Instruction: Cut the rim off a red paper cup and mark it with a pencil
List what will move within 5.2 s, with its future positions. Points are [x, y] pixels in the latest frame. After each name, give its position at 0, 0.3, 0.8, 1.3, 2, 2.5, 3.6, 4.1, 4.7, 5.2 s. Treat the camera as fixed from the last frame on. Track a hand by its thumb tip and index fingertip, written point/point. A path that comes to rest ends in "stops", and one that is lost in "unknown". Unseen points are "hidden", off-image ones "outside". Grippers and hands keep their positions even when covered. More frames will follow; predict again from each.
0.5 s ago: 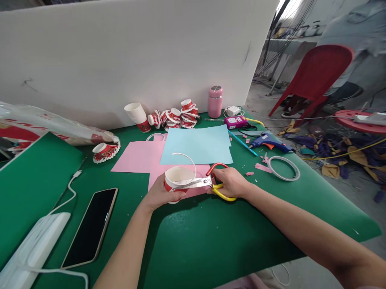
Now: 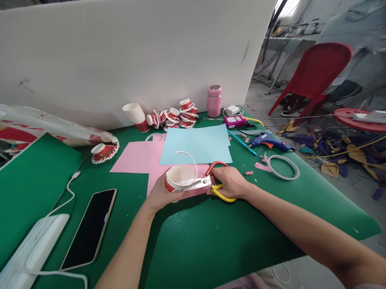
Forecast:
white paper cup rim strip: [191, 157] [189, 158] [188, 158] [184, 156] [184, 154] [183, 155] [180, 159] stops
left hand: [190, 192]/[186, 174] [189, 191]/[186, 173] [192, 191]/[187, 171] [190, 186]/[182, 170] [188, 192]/[183, 169] [186, 191]/[181, 170] [188, 189]/[182, 168] stops

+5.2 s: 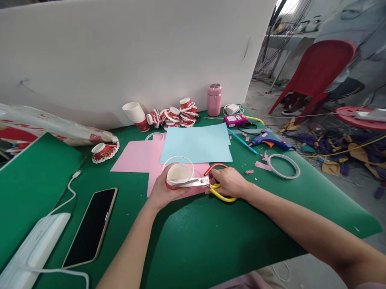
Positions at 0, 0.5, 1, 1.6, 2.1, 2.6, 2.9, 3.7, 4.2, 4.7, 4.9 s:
scissors with red and yellow handles: [208, 181] [210, 183] [210, 181] [210, 182] [209, 182] [210, 183] [209, 183] [209, 182] [209, 184] [207, 180] [212, 165]
white paper cup rim strip: [179, 157] [179, 158] [182, 156] [180, 155] [179, 157] [179, 158] [182, 157] [175, 166] [180, 166] stops
left hand: [190, 188]/[180, 166] [185, 198]/[184, 169] [189, 192]/[183, 169] [189, 190]/[182, 168] [192, 190]/[185, 169] [186, 198]/[183, 169] [190, 195]/[183, 168] [189, 192]/[180, 167] [191, 193]/[183, 167] [194, 193]/[184, 168] [190, 189]/[182, 169]
right hand: [206, 191]/[212, 180] [206, 193]/[211, 181] [206, 190]/[210, 178] [206, 191]/[211, 180] [205, 191]/[212, 181] [206, 194]/[212, 182] [206, 193]/[212, 182] [205, 193]/[211, 181] [205, 197]/[209, 181] [204, 191]/[209, 180] [207, 173]/[214, 171]

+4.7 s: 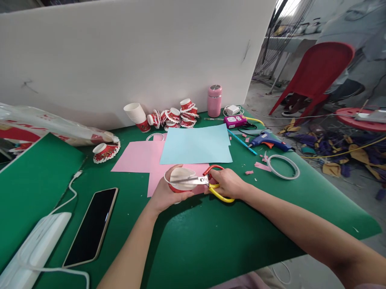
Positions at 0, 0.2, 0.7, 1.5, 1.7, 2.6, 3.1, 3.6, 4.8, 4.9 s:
scissors with red and yellow handles: [207, 181] [212, 165] [212, 167] [208, 179] stops
white paper cup rim strip: [178, 169] [178, 168] [179, 166] [180, 162] stops
left hand: [194, 193]/[184, 168] [190, 189]/[183, 169] [183, 180]/[181, 170] [189, 186]/[182, 170] stops
right hand: [204, 191]/[209, 180] [207, 173]/[214, 171] [209, 175]/[215, 171] [206, 187]/[210, 175] [206, 187]/[210, 176] [205, 190]/[209, 176] [205, 190]/[210, 177] [205, 190]/[211, 179] stops

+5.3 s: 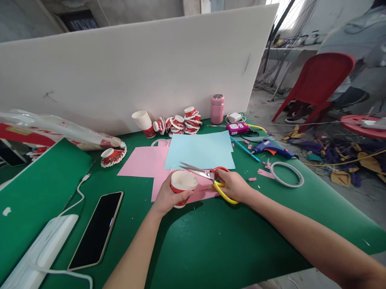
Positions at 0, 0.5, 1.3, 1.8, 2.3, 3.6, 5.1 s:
red paper cup: [183, 188] [158, 178] [162, 180] [161, 180] [160, 181] [177, 180] [179, 183]
scissors with red and yellow handles: [213, 177] [230, 156] [267, 167] [302, 178] [226, 154] [222, 155] [222, 155]
left hand: [191, 191]/[185, 173] [162, 170]/[153, 168] [167, 173]/[155, 168] [167, 173]/[155, 169] [165, 174]/[153, 169] [182, 183]/[172, 168] [182, 185]/[175, 171]
right hand: [209, 185]/[216, 182] [229, 162]/[235, 159] unknown

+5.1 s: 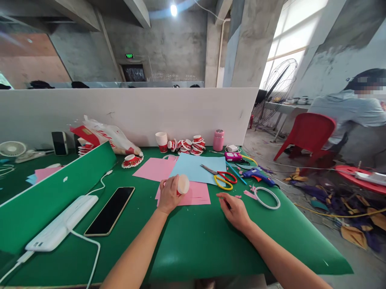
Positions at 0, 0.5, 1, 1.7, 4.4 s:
red paper cup: [180, 185] [187, 193] [186, 183] [191, 184] [184, 180]
left hand: [182, 189]/[180, 175] [192, 197]/[184, 180] [192, 186]/[182, 176] [194, 190]/[187, 178] [187, 187]/[176, 173]
right hand: [221, 200]/[216, 197] [194, 189]/[192, 183] [199, 172]/[195, 171] [196, 180]/[194, 173] unknown

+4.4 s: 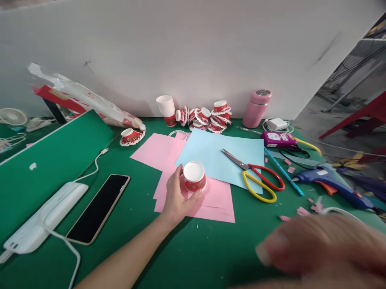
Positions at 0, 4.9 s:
left hand: [198, 190]/[182, 166] [201, 190]/[200, 172]

